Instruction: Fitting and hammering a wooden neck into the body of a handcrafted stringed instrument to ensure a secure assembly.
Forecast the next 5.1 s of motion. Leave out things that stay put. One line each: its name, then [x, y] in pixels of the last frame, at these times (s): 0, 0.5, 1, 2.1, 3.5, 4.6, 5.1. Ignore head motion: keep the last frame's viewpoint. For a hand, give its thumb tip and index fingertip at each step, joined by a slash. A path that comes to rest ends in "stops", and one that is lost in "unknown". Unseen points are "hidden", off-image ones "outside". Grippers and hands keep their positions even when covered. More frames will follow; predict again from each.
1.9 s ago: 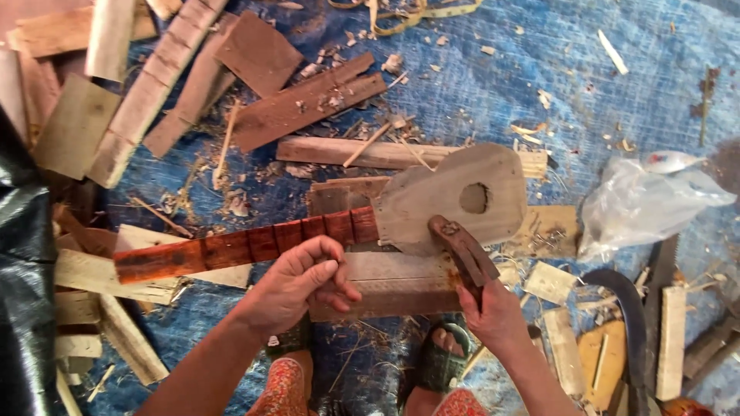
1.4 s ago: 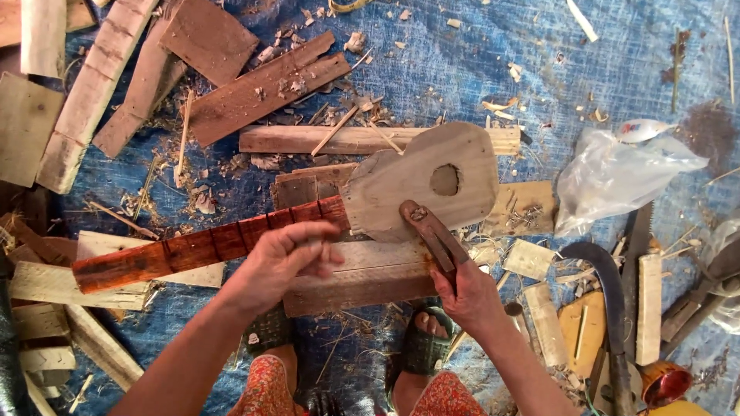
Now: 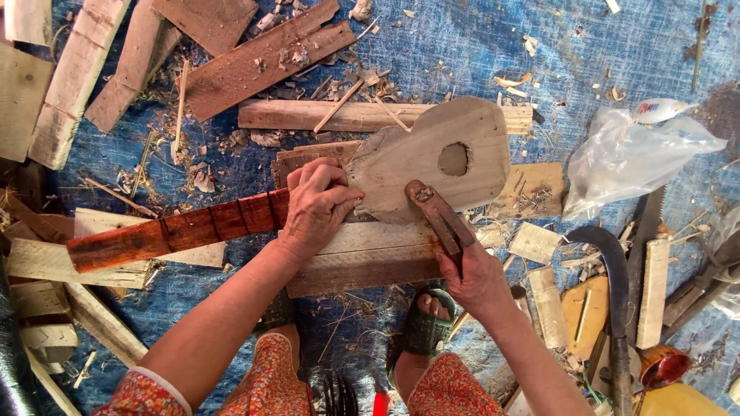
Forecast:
claw hammer: [446, 228] [422, 234] [413, 234] [430, 224] [437, 235] [425, 236] [439, 225]
left hand: [363, 194]/[359, 195] [365, 198]/[360, 197] [365, 200]/[357, 200] [367, 242]/[373, 225] [363, 198]/[356, 200] [363, 199]/[356, 202] [367, 221]/[358, 167]
right hand: [435, 256]/[448, 218] [411, 268]/[420, 231] [394, 264]/[403, 219] [414, 253]/[432, 220] [419, 265]/[432, 237] [406, 261]/[415, 217] [427, 257]/[442, 223]

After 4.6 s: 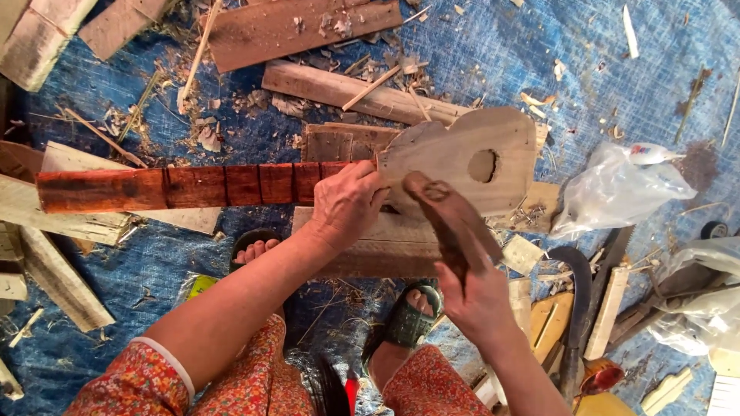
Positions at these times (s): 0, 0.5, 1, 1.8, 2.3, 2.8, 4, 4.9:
claw hammer: [457, 237] [457, 228] [455, 239] [470, 235] [476, 239] [489, 244] [414, 258] [474, 246]
left hand: [386, 189]/[379, 191] [383, 211]/[389, 156] [388, 207]/[391, 157] [386, 207]/[394, 158] [389, 207]/[393, 158] [385, 206]/[391, 159] [383, 205]/[392, 160] [390, 209]/[397, 158]
right hand: [434, 259]/[446, 216] [442, 257]/[458, 226] [436, 270]/[450, 231] [457, 265]/[474, 218] [449, 265]/[470, 224] [465, 281]/[478, 245] [427, 280]/[425, 242] [444, 266]/[447, 215]

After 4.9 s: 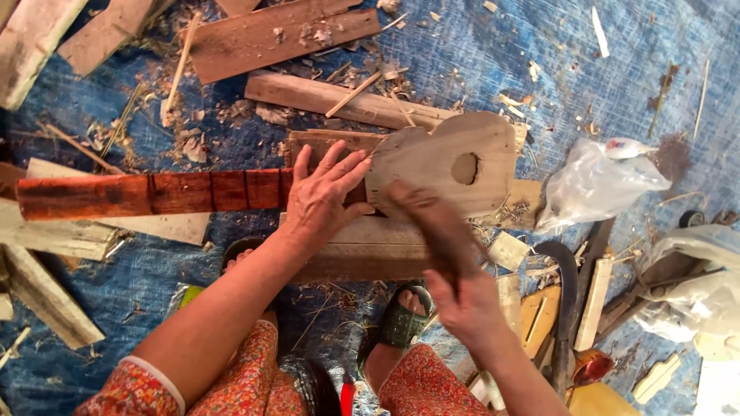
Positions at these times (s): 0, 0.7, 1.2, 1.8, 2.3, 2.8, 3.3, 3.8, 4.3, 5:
claw hammer: [445, 240] [418, 224] [419, 242] [405, 231] [427, 229] [430, 226] [427, 226] [410, 232] [421, 229] [387, 226]
right hand: [419, 261]/[419, 212] [414, 259]/[429, 211] [418, 272]/[419, 235] [407, 261]/[410, 219] [414, 256]/[424, 210] [420, 267]/[431, 232] [421, 264]/[426, 220] [405, 258]/[412, 224] [407, 259]/[415, 230] [408, 252]/[399, 215]

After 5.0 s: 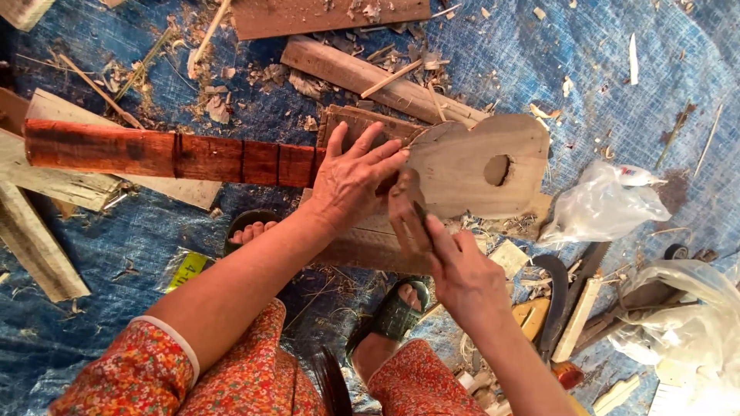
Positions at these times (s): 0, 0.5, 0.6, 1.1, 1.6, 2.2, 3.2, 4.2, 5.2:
claw hammer: [414, 220] [456, 225] [484, 249] [495, 253] [477, 232] [467, 231] [393, 244] [459, 235] [464, 234]
left hand: [394, 188]/[402, 153] [392, 199]/[403, 153] [394, 198]/[403, 151] [396, 197]/[406, 150] [394, 202]/[407, 158] [391, 267]/[418, 221] [413, 254]/[412, 222] [392, 201]/[412, 145] [383, 188]/[404, 125]
right hand: [430, 249]/[431, 211] [446, 258]/[449, 230] [455, 269]/[455, 231] [462, 276]/[454, 236] [459, 267]/[477, 214] [448, 262]/[465, 226] [414, 262]/[401, 238] [444, 268]/[456, 242] [446, 266]/[469, 229]

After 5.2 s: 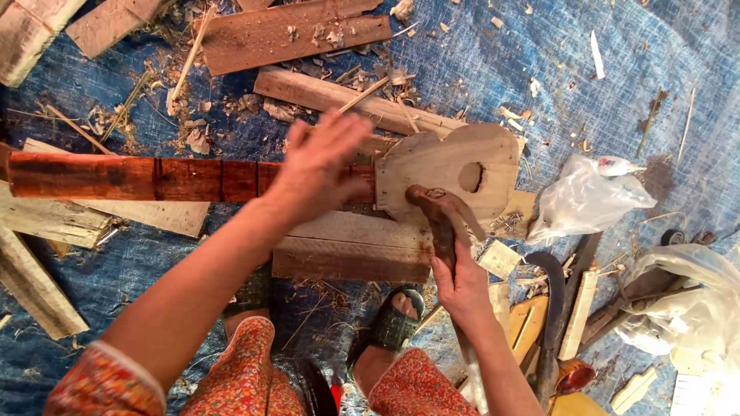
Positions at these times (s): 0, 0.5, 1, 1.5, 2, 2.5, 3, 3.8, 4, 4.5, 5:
claw hammer: [445, 230] [436, 230] [440, 232] [437, 244] [443, 236] [425, 228] [431, 225] [463, 242] [485, 256] [429, 230] [442, 231]
left hand: [361, 193]/[373, 132] [365, 210]/[377, 153] [383, 214]/[396, 146] [377, 211]/[389, 147] [375, 208]/[388, 146] [375, 209]/[389, 148] [377, 212]/[391, 150] [372, 219]/[389, 149] [357, 211]/[365, 161] [350, 204]/[357, 183] [382, 216]/[387, 164]
right hand: [431, 262]/[450, 225] [424, 259]/[446, 226] [428, 260]/[445, 228] [422, 267]/[430, 229] [432, 274]/[442, 235] [410, 259]/[415, 224] [413, 251]/[426, 202] [436, 274]/[440, 227] [459, 291]/[474, 257] [411, 251]/[407, 203] [417, 266]/[432, 228]

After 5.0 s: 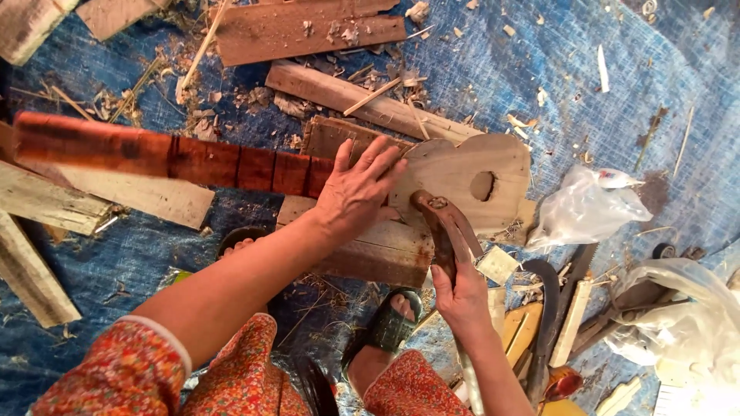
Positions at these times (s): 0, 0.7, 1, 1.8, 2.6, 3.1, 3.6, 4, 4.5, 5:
wooden stringed instrument with red neck: [368, 184] [375, 179] [374, 180] [370, 172] [357, 222] [355, 328] [343, 211] [334, 205] [357, 199] [358, 205]
claw hammer: [446, 235] [492, 264] [438, 221] [427, 226] [448, 310] [411, 335] stops
left hand: [393, 216]/[401, 165] [390, 209]/[407, 156] [388, 208]/[409, 158] [388, 210]/[406, 154] [387, 211]/[387, 214] [399, 389]/[417, 403] [358, 234]/[375, 206] [318, 215]/[356, 172] [280, 210]/[294, 154] [287, 217]/[299, 164]
right hand: [427, 268]/[444, 231] [467, 299]/[465, 275] [431, 257]/[433, 210] [415, 271]/[412, 225] [449, 380]/[481, 363] [508, 392]/[531, 367] [494, 285]/[487, 267] [475, 265]/[469, 257] [387, 257]/[391, 200] [386, 244]/[387, 193]

